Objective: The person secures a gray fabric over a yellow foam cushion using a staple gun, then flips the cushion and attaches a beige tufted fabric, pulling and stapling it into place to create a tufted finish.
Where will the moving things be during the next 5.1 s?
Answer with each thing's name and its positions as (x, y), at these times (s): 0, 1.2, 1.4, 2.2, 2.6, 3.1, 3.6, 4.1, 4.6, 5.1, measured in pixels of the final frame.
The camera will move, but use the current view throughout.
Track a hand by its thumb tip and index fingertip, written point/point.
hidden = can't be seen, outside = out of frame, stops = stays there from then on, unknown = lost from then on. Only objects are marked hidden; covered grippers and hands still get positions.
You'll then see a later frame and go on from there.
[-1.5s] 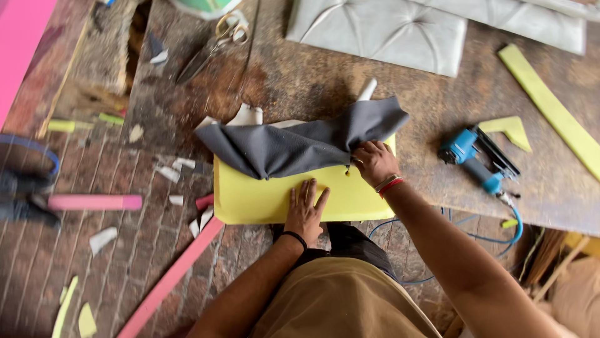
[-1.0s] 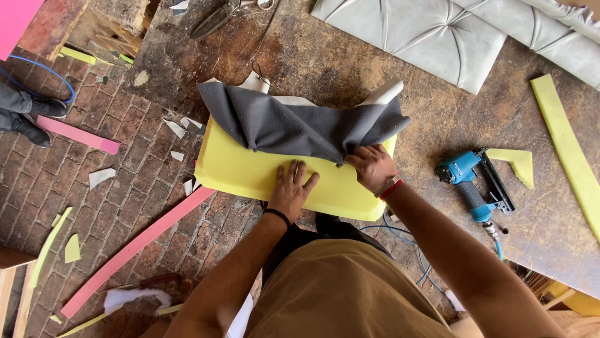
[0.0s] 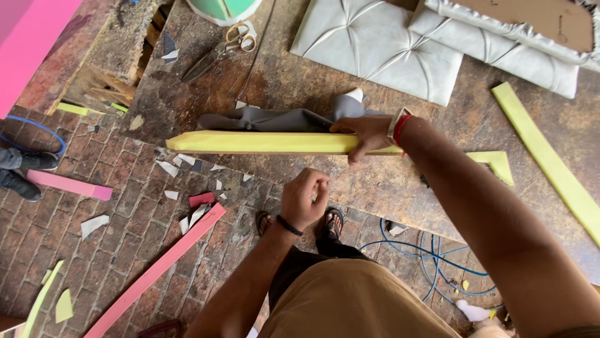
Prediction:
yellow foam-padded board: (286, 143) (280, 155) (278, 153) (289, 115) (292, 110) (299, 109) (296, 111) (294, 110) (288, 113) (289, 123)
beige fabric with gray backing: (295, 120) (291, 126) (294, 126) (355, 89) hidden hidden hidden hidden (359, 85) (295, 100)
blue pneumatic staple gun: (454, 177) (454, 177) (454, 177) (456, 182) (358, 157) (348, 147) (346, 149) (371, 161) (413, 165) (398, 159)
left hand: (326, 180)/(329, 176) (354, 200)/(349, 206) (347, 175)/(346, 188) (338, 81)/(332, 102) (345, 62)/(339, 83) (349, 66)/(341, 85) (345, 63)/(338, 82) (343, 62)/(335, 81) (347, 80)/(339, 98) (271, 158)/(267, 158)
right hand: (352, 168)/(332, 130) (350, 180)/(328, 141) (348, 184)/(331, 141) (429, 194)/(461, 172) (348, 181)/(359, 152) (336, 169)/(349, 143) (337, 171)/(349, 143) (372, 181)/(374, 156) (404, 161)/(410, 145) (340, 132)/(338, 102)

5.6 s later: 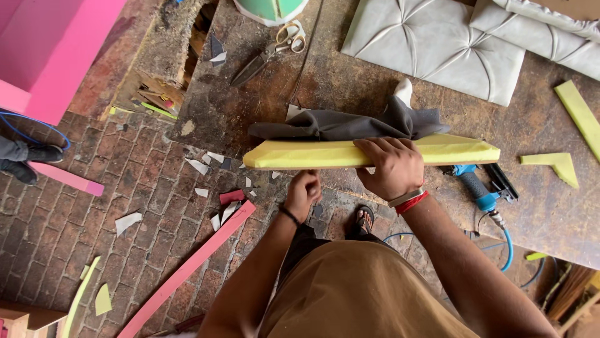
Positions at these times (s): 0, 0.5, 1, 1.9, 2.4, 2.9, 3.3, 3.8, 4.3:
yellow foam-padded board: (370, 152) (360, 178) (356, 179) (356, 168) (362, 151) (363, 139) (356, 120) (350, 114) (366, 109)
beige fabric with gray backing: (352, 124) (347, 140) (347, 138) (343, 134) (336, 125) (345, 114) (361, 101) (377, 80) hidden
blue pneumatic staple gun: (483, 183) (483, 183) (483, 183) (483, 183) (483, 183) (483, 183) (483, 183) (462, 163) (325, 153)
left hand: (319, 178)/(324, 179) (315, 227)/(320, 228) (332, 228)/(329, 231) (323, 203)/(324, 209) (309, 157)/(306, 171) (311, 103)/(310, 126) (315, 96)/(316, 109) (319, 95)/(306, 95) (331, 76)/(325, 83)
right hand: (360, 164)/(357, 141) (355, 208)/(343, 175) (321, 167)/(322, 158) (348, 219)/(313, 171) (331, 188)/(301, 151) (330, 166)/(315, 143) (430, 150)/(436, 140) (443, 171)/(468, 148) (321, 171)/(333, 147)

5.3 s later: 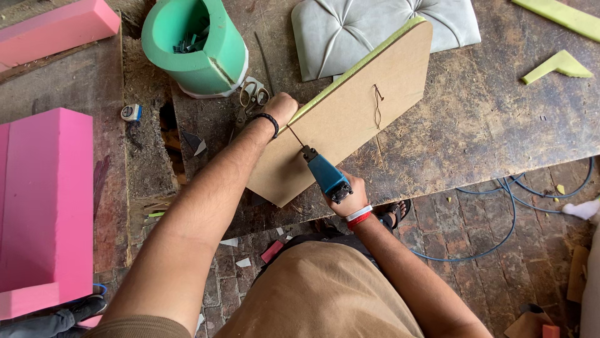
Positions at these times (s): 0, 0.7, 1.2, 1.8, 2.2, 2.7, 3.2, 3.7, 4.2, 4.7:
yellow foam-padded board: (342, 115) (339, 117) (335, 126) (328, 131) (321, 136) stops
beige fabric with gray backing: hidden (340, 73) (350, 74) (327, 70) (335, 68) stops
blue pneumatic staple gun: (328, 175) (447, 132) (473, 106) stops
large brass-handled scissors: (247, 103) (247, 103) (247, 103) (247, 103) (247, 103) (232, 114) (276, 108) (319, 161) (318, 163) (323, 161)
left hand: (294, 104)/(293, 114) (296, 106)/(300, 112) (291, 123)/(290, 138) (269, 136)/(282, 146) (279, 147)/(286, 157) (267, 165)/(278, 168) (262, 161)/(274, 162) (244, 166)/(256, 162) (244, 170)/(257, 166) (245, 170)/(258, 168)
right hand: (325, 189)/(328, 178) (440, 152)/(452, 122) (442, 131)/(464, 94) (398, 68)/(401, 80) (310, 93)/(301, 88) (249, 103)/(243, 101) (296, 119)/(303, 130) (341, 168)/(360, 176) (335, 172)/(355, 179) (338, 178)/(356, 182)

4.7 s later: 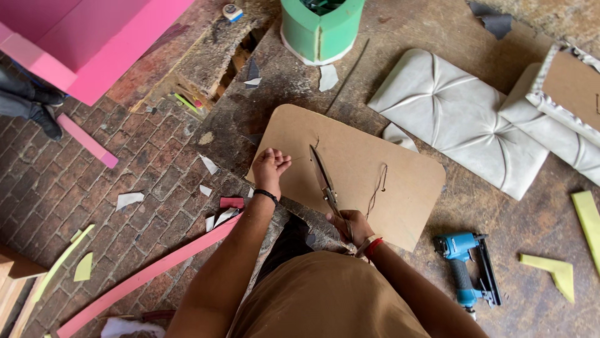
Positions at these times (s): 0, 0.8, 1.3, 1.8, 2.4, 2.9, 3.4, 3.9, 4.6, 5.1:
yellow foam-padded board: (347, 175) (347, 175) (347, 175) (347, 175) (347, 175) (358, 191) (331, 203) (328, 209) stops
beige fabric with gray backing: (399, 137) (399, 137) (399, 137) (399, 137) (399, 137) (402, 150) (340, 173) (343, 178) (338, 191) (332, 201)
large brass-handled scissors: (329, 192) (395, 220) (398, 218) (377, 139) (360, 88) stops
left hand: (271, 145)/(281, 152) (372, 193)/(368, 189) (348, 187)/(343, 189) (218, 218)/(218, 225) (216, 196)/(206, 187) (292, 150)/(289, 129) (257, 218)/(261, 206) (296, 190)/(305, 190) (283, 250)/(294, 246) (343, 190)/(350, 179)
right hand: (328, 213)/(338, 229) (390, 240)/(398, 259) (393, 240)/(400, 257) (370, 153)/(374, 165) (360, 118)/(368, 112) (376, 184)/(391, 172) (333, 257)/(339, 248) (322, 238)/(343, 231) (331, 227)/(340, 237) (334, 205)/(349, 211)

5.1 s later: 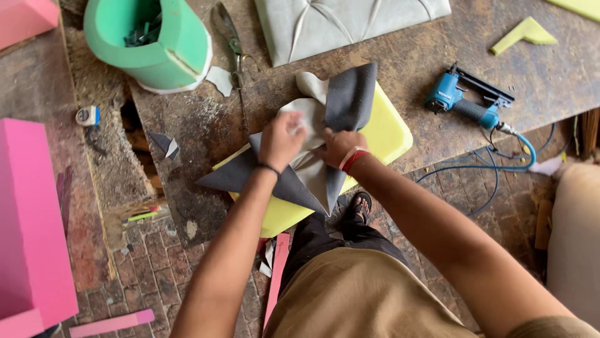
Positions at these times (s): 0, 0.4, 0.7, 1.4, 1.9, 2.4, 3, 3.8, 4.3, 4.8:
yellow foam-padded board: (314, 161) (317, 183) (320, 184) (324, 167) (316, 153) (314, 145) (316, 147) (327, 160) (324, 164) (324, 165)
beige fabric with gray backing: (309, 150) (334, 159) (335, 162) (337, 147) (333, 138) (324, 137) (325, 143) (334, 153) (330, 161) (336, 161)
left hand: (307, 133)/(303, 120) (304, 132)/(293, 126) (318, 134)/(305, 120) (294, 145)/(280, 131) (247, 194)/(237, 183) (234, 259)/(239, 256) (298, 233)/(306, 229) (311, 121)/(303, 122) (298, 130)/(284, 128) (356, 144)/(361, 141)
right hand: (315, 151)/(330, 143) (395, 174)/(406, 175) (392, 169)/(440, 162) (361, 182)/(358, 197) (341, 187)/(343, 191) (334, 185)/(340, 186) (339, 189)/(343, 183) (358, 169)/(361, 169) (375, 182)/(378, 185) (371, 173)/(370, 174)

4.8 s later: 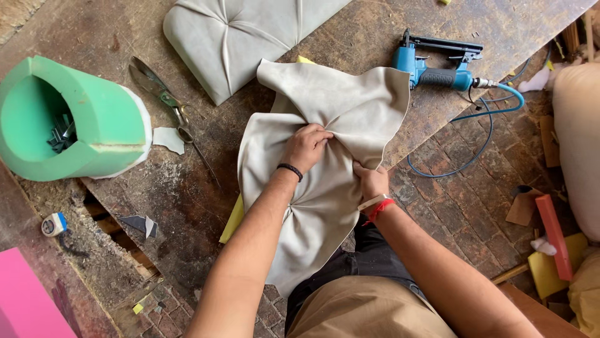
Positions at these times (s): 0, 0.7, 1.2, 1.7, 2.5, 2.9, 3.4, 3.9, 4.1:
yellow foam-padded board: (305, 171) (306, 171) (307, 172) (299, 157) (291, 159) (297, 161) (300, 157) (304, 161) (303, 161)
beige fabric with gray backing: (314, 164) (315, 164) (316, 165) (303, 150) (296, 152) (302, 151) (308, 148) (310, 154) (310, 153)
left hand: (328, 141)/(332, 136) (326, 143)/(330, 132) (327, 147)/(332, 132) (319, 243)/(315, 220) (301, 206)/(300, 201) (305, 193)/(301, 191) (322, 186)/(316, 169) (345, 171)/(351, 152) (350, 173)/(353, 158)
right hand: (355, 162)/(354, 161) (341, 164)/(335, 160) (357, 166)/(359, 163) (344, 173)/(351, 156) (337, 164)/(340, 153) (340, 177)/(341, 175) (356, 173)/(357, 160) (359, 176)/(357, 165) (359, 176)/(359, 172)

